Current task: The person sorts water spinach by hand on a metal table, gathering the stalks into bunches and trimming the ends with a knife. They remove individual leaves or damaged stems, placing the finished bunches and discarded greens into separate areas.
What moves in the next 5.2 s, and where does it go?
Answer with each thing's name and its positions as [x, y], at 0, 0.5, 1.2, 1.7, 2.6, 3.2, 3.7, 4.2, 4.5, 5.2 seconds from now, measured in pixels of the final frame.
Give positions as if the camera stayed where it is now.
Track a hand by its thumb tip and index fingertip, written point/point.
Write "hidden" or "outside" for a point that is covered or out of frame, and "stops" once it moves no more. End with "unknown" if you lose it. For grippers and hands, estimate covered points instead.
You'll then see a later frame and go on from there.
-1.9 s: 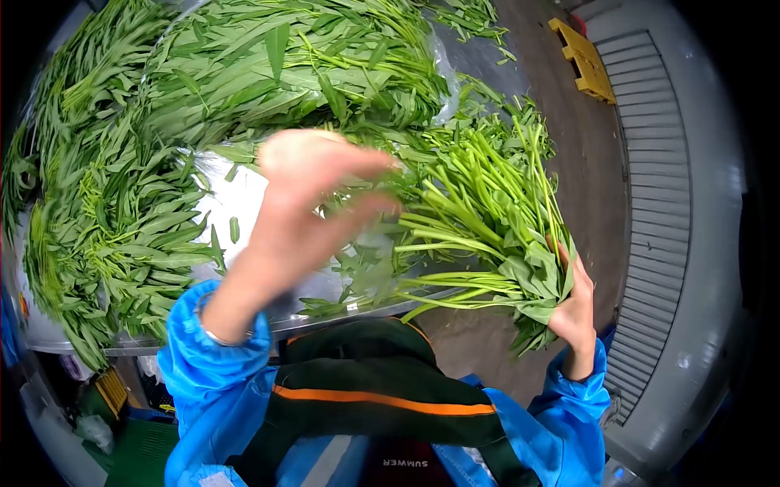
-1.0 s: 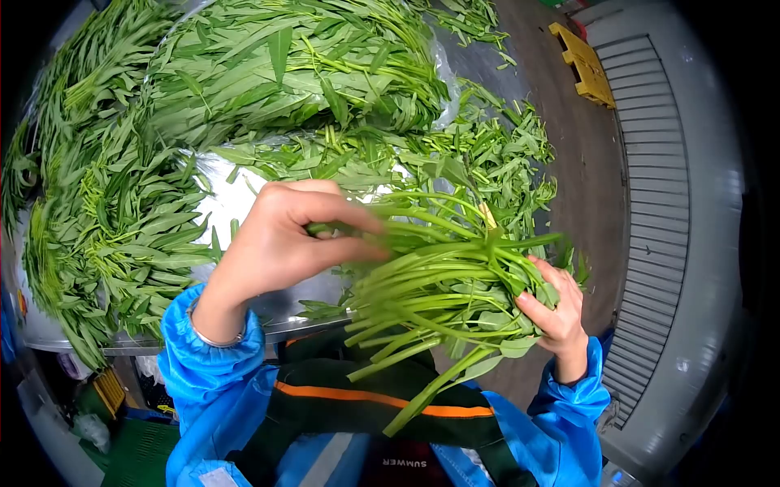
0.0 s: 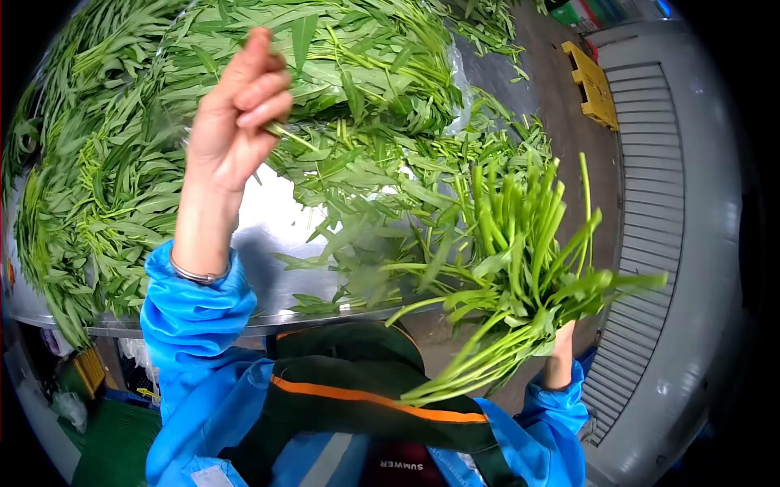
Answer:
bunch of water spinach: [524, 280] [544, 268] [530, 269] [516, 261] [523, 284] [456, 288] [396, 225] [399, 233] [402, 234] [300, 191]
left hand: [263, 56]/[288, 43] [464, 189]/[451, 227] [477, 248]/[506, 216] [456, 287]/[462, 241] [323, 181]/[337, 165] [398, 337]/[413, 270] [387, 311]/[387, 287] [374, 302]/[378, 293] [368, 288]/[378, 289] [340, 239]/[344, 229]
right hand: [523, 321]/[550, 279] [518, 329]/[542, 283] [525, 335]/[543, 287] [536, 308]/[556, 276] [575, 308]/[564, 291] [485, 269]/[434, 237] [406, 298]/[433, 274] [414, 287]/[397, 283] [417, 303]/[404, 283] [462, 281]/[455, 267]

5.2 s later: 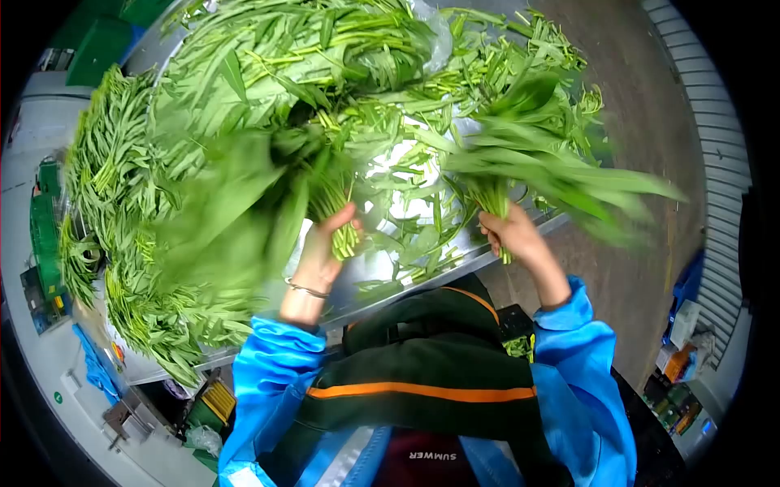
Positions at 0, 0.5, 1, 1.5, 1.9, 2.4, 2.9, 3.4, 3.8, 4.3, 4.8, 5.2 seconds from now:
bunch of water spinach: [286, 201] [380, 175] [480, 157] [526, 154] [531, 161] [456, 182] [287, 248] [166, 381] [148, 435] [147, 342] [104, 348] hidden
left hand: [344, 226]/[353, 213] [407, 260]/[410, 240] [419, 272]/[387, 202] [419, 302]/[433, 282] [445, 301]/[449, 289] [334, 194]/[378, 171] [138, 328]/[132, 303] [241, 403]/[196, 403] [152, 402]/[139, 377] [173, 327]/[147, 336] [264, 95]/[254, 51] [272, 40]/[281, 18]
right hand: [496, 225]/[487, 210] [399, 257]/[399, 229] [429, 206]/[415, 196] [486, 188]/[470, 170] [500, 204]/[480, 178] [464, 250]/[461, 210] [398, 253]/[387, 221] [244, 420]/[265, 407] [195, 316]/[204, 304] [316, 295]/[310, 279] [359, 295]/[349, 276] [497, 217]/[494, 208]

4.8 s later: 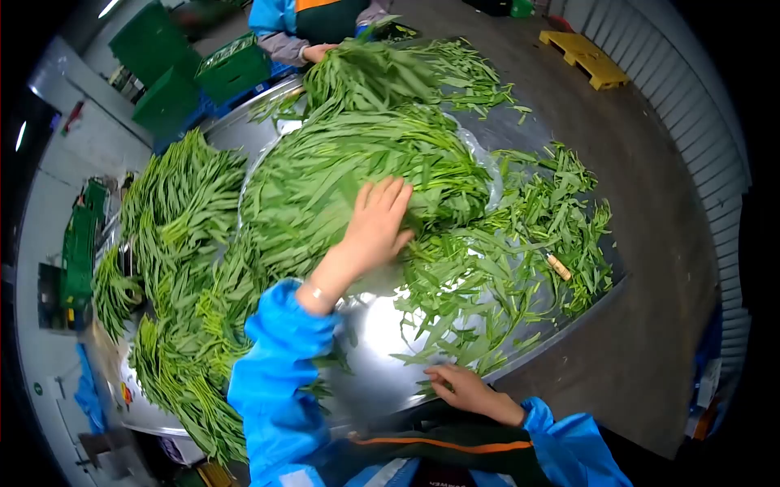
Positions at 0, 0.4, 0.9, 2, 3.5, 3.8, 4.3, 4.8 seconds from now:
bunch of water spinach: hidden [412, 175] [421, 141] [406, 193] [441, 348] [446, 345] [428, 345] [388, 301]
wooden-handled knife: [548, 258] [548, 258] [548, 258] [548, 258] [477, 296] [487, 293] [506, 299] [503, 301]
left hand: [390, 222]/[391, 187] [398, 179]/[404, 161] [413, 129]/[424, 114] [395, 226]/[358, 189] [456, 310]/[471, 316] [466, 309]/[477, 310] [455, 315]/[451, 301] [434, 309]/[443, 293]
right hand: [437, 383]/[431, 368] [535, 322]/[533, 316] [536, 325]/[535, 322] [419, 278]/[422, 210] [493, 307]/[486, 296] [489, 303]/[491, 290] [503, 308]/[509, 296] [504, 309]/[508, 300]

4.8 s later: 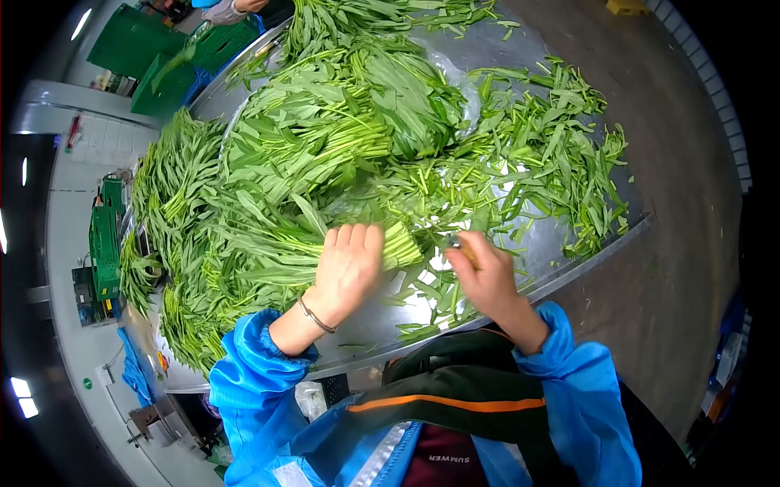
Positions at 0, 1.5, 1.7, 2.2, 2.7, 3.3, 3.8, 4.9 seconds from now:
bunch of water spinach: [311, 250] [429, 198] [482, 205] [469, 214] [479, 250] [468, 260] [476, 277] [511, 266]
left hand: [367, 254]/[372, 236] [289, 204]/[307, 196] [283, 218]/[298, 212] [349, 230]/[350, 220] [352, 242]/[357, 228] [306, 199]/[315, 193] [289, 182]/[304, 179] [375, 256]/[380, 241]
right hand: [452, 255]/[463, 243] [450, 254]/[477, 180] [495, 261]/[487, 209] [521, 246]/[491, 187] [528, 304]/[506, 215] [501, 311]/[487, 282] [521, 338]/[496, 274] [545, 327]/[524, 288]

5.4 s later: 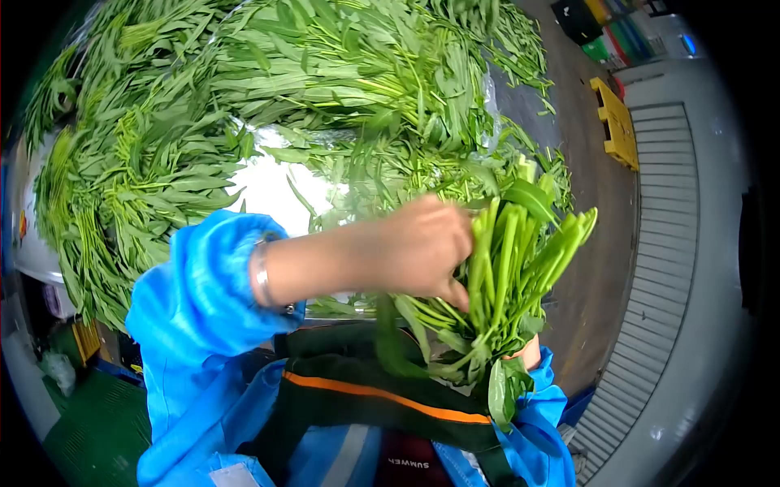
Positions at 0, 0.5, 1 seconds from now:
bunch of water spinach: [500, 298] [505, 314] [487, 320]
left hand: [460, 270]/[483, 230] [496, 234]/[504, 199] [459, 126]/[460, 99]
right hand: [497, 350]/[485, 311] [501, 357]/[489, 318] [512, 371]/[500, 328]

